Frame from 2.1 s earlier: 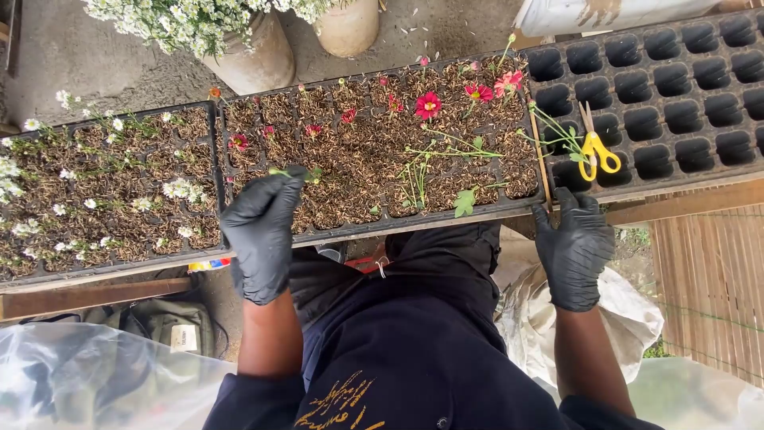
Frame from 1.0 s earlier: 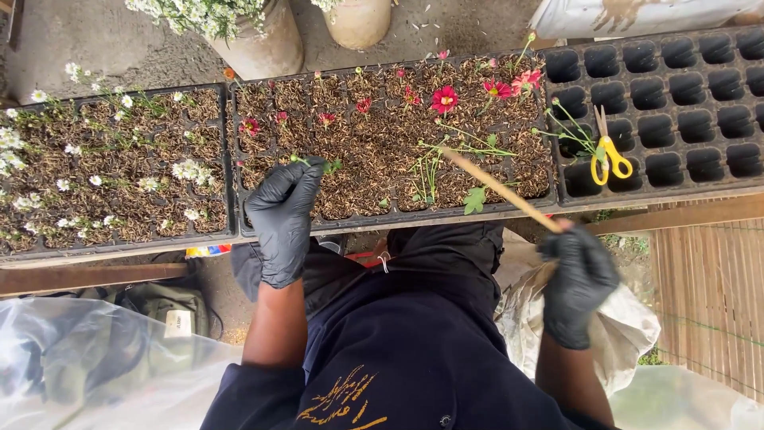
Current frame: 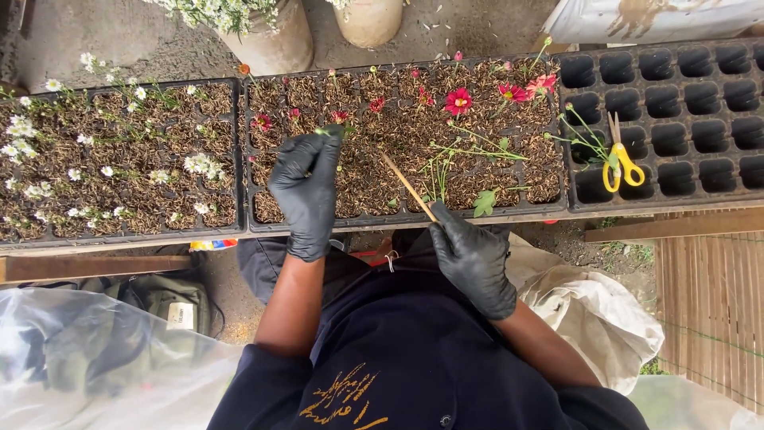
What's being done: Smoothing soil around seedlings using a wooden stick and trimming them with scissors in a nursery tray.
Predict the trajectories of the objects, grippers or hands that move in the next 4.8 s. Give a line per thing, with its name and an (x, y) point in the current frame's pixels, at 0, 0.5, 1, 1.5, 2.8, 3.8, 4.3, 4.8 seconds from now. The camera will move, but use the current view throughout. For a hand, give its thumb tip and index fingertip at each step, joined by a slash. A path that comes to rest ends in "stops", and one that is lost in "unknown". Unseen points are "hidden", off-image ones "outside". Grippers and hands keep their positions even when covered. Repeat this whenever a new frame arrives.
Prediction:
wooden stick: (413, 193) (386, 181) (415, 186) (403, 179) (423, 174) (422, 182) stops
small single-bud cutting: (335, 133) (346, 142) (359, 149) (363, 150) (376, 151) (380, 143) stops
left hand: (344, 130)/(337, 129) (352, 145)/(343, 139) (364, 147)/(358, 141) (366, 148)/(358, 142) (375, 152)/(375, 151) (380, 151)/(377, 148) (379, 147)/(378, 146) (374, 152)/(377, 148)
right hand: (440, 224)/(435, 203) (410, 225)/(404, 197) (431, 229)/(425, 203) (415, 222)/(412, 193) (442, 215)/(443, 198) (446, 215)/(441, 198) (437, 213)/(432, 198) (439, 210)/(435, 196)

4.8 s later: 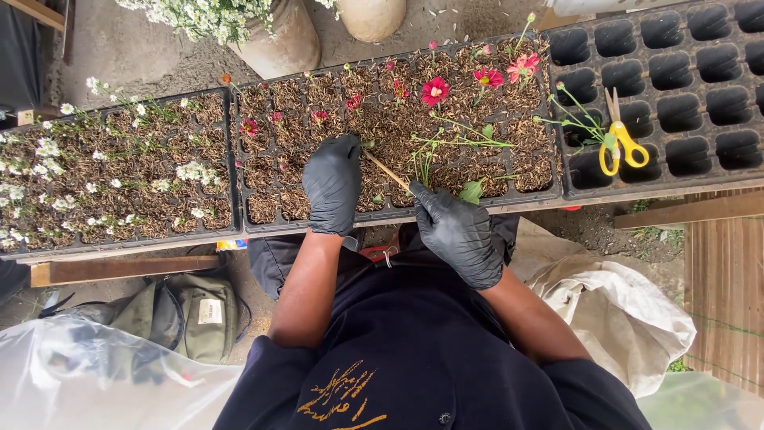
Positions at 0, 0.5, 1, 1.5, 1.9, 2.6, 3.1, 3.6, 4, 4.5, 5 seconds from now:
wooden stick: (396, 179) (400, 177) (399, 177) (399, 176) (402, 177) (400, 176) (399, 175) (401, 174) (407, 175) (386, 170) (426, 176)
small single-bud cutting: (363, 143) (368, 144) (363, 135) (361, 141) (367, 149) (366, 143) (366, 143) (361, 155) (356, 155) (332, 158) (322, 170)
left hand: (356, 149)/(358, 145) (360, 150)/(362, 147) (358, 150)/(359, 148) (359, 152)/(361, 145) (358, 149)/(360, 142) (362, 152)/(364, 149) (363, 155)/(363, 151) (357, 162)/(360, 153) (350, 158)/(354, 152) (327, 160)/(328, 157) (324, 166)/(321, 163)
right hand: (420, 205)/(414, 190) (425, 207)/(416, 191) (423, 205)/(415, 190) (423, 204)/(413, 188) (425, 204)/(414, 187) (424, 204)/(415, 187) (423, 203)/(415, 188) (424, 202)/(414, 186) (439, 205)/(429, 189) (414, 197)/(409, 183) (449, 199)/(431, 182)

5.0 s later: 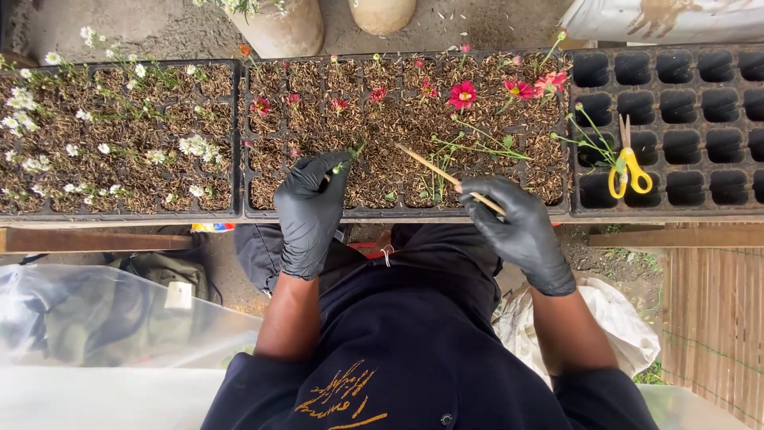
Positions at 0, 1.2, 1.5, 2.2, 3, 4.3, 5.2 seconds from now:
wooden stick: (450, 179) (431, 174) (420, 154) (412, 151) (412, 149) (417, 151) (424, 149)
small single-bud cutting: (347, 161) (344, 161) (335, 155) (345, 154) (369, 145) (384, 151) (374, 147)
left hand: (350, 157)/(348, 154) (342, 161)/(342, 158) (334, 157)/(332, 152) (341, 157)/(340, 152) (364, 149)/(365, 147) (381, 150)/(386, 142) (376, 150)/(379, 145)
right hand: (469, 205)/(456, 186) (441, 199)/(440, 182) (434, 165)/(429, 155) (416, 154)/(413, 149) (415, 146)/(412, 146) (416, 150)/(411, 149) (423, 149)/(419, 146)

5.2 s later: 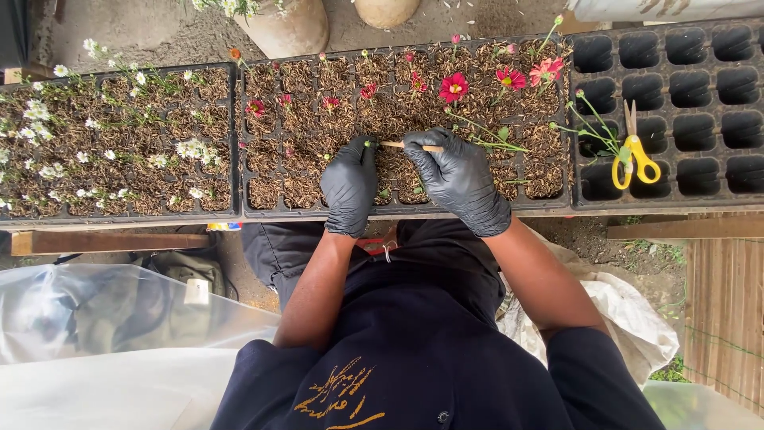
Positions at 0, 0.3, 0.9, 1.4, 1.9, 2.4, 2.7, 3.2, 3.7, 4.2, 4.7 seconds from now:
wooden stick: (411, 146) (416, 144) (415, 142) (417, 139) (415, 153) (427, 171) (436, 172) (422, 177) (411, 186) (414, 195) (424, 202)
left hand: (370, 148)/(372, 142) (371, 149)/(372, 144) (369, 149)/(369, 150) (374, 150)/(373, 149) (368, 158)/(367, 155) (371, 161)/(370, 154) (367, 172)/(363, 165) (371, 162)/(364, 154) (369, 167)/(365, 156) (373, 162)/(359, 159) (374, 181)/(372, 172)
right hand: (409, 146)/(406, 143) (419, 144)/(413, 143) (418, 141)/(413, 141) (418, 139)/(411, 136) (421, 157)/(412, 153) (435, 175)/(429, 171) (443, 186)/(439, 175) (431, 197)/(424, 181) (422, 207)/(416, 193) (423, 216)/(415, 203) (432, 225)/(426, 212)

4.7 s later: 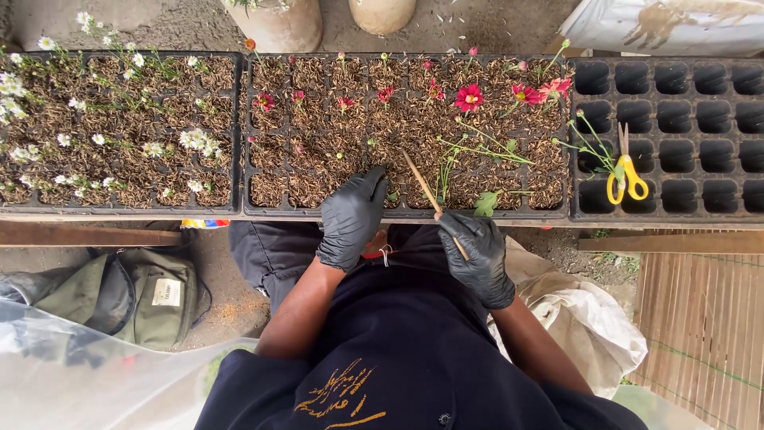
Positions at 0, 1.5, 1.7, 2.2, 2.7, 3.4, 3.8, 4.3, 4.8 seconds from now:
wooden stick: (434, 204) (424, 186) (426, 178) (432, 173) (435, 173) (428, 202) (416, 198) (403, 206) (398, 199)
left hand: (383, 182)/(382, 172) (385, 166)/(378, 151) (389, 159)/(372, 157) (388, 166)/(369, 171) (381, 170)/(374, 152) (371, 170)/(367, 153) (365, 182)/(360, 168) (367, 185)/(358, 172) (361, 182)/(354, 169)
right hand: (441, 228)/(437, 215) (431, 207)/(427, 190) (435, 200)/(431, 183) (442, 189)/(435, 174) (445, 189)/(438, 175) (443, 219)/(434, 208) (433, 214)/(422, 201) (418, 227)/(408, 215) (410, 225)/(403, 210)

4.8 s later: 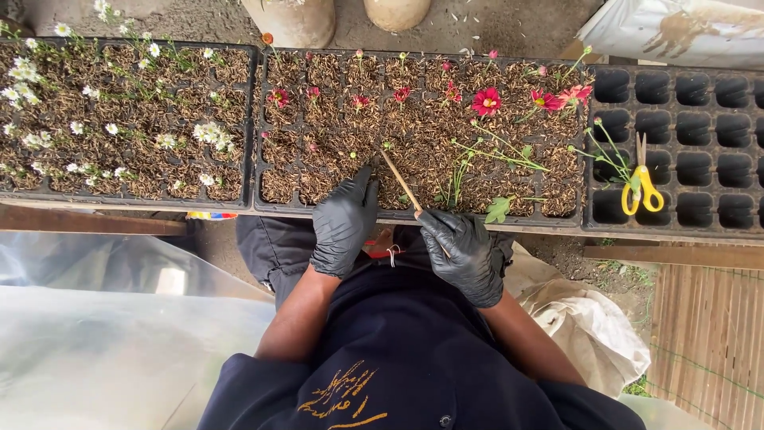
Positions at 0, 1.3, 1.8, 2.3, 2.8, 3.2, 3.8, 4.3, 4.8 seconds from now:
wooden stick: (414, 202) (588, 225) (566, 159) (558, 163) stops
long forked stem with buds: (507, 154) (507, 154) (507, 154) (507, 154) (515, 152) (494, 161) (455, 142) (454, 142) (438, 124)
yellow-handled scissors: (641, 177) (641, 177) (641, 177) (641, 177) (641, 177) (641, 177) (642, 176) (650, 179) (633, 251)
three-bud sprig with leaf: (610, 155) (610, 155) (610, 155) (610, 155) (610, 155) (610, 155) (610, 155) (595, 159) (603, 169)
left hand: (374, 182)/(368, 168) (436, 180)/(417, 182) (443, 200)/(449, 185) (432, 199)/(438, 186) (447, 187)/(453, 172) (509, 204)/(506, 191) (461, 192)/(464, 185) (447, 194)/(449, 182) (438, 177)/(444, 175)
right hand: (423, 228)/(417, 212) (573, 257)/(591, 257) (550, 202)/(554, 183) (553, 186)/(563, 169) (546, 178)/(553, 176) (513, 203)/(517, 202) (636, 191)/(668, 183) (622, 194)/(657, 189) (615, 271)/(637, 260)

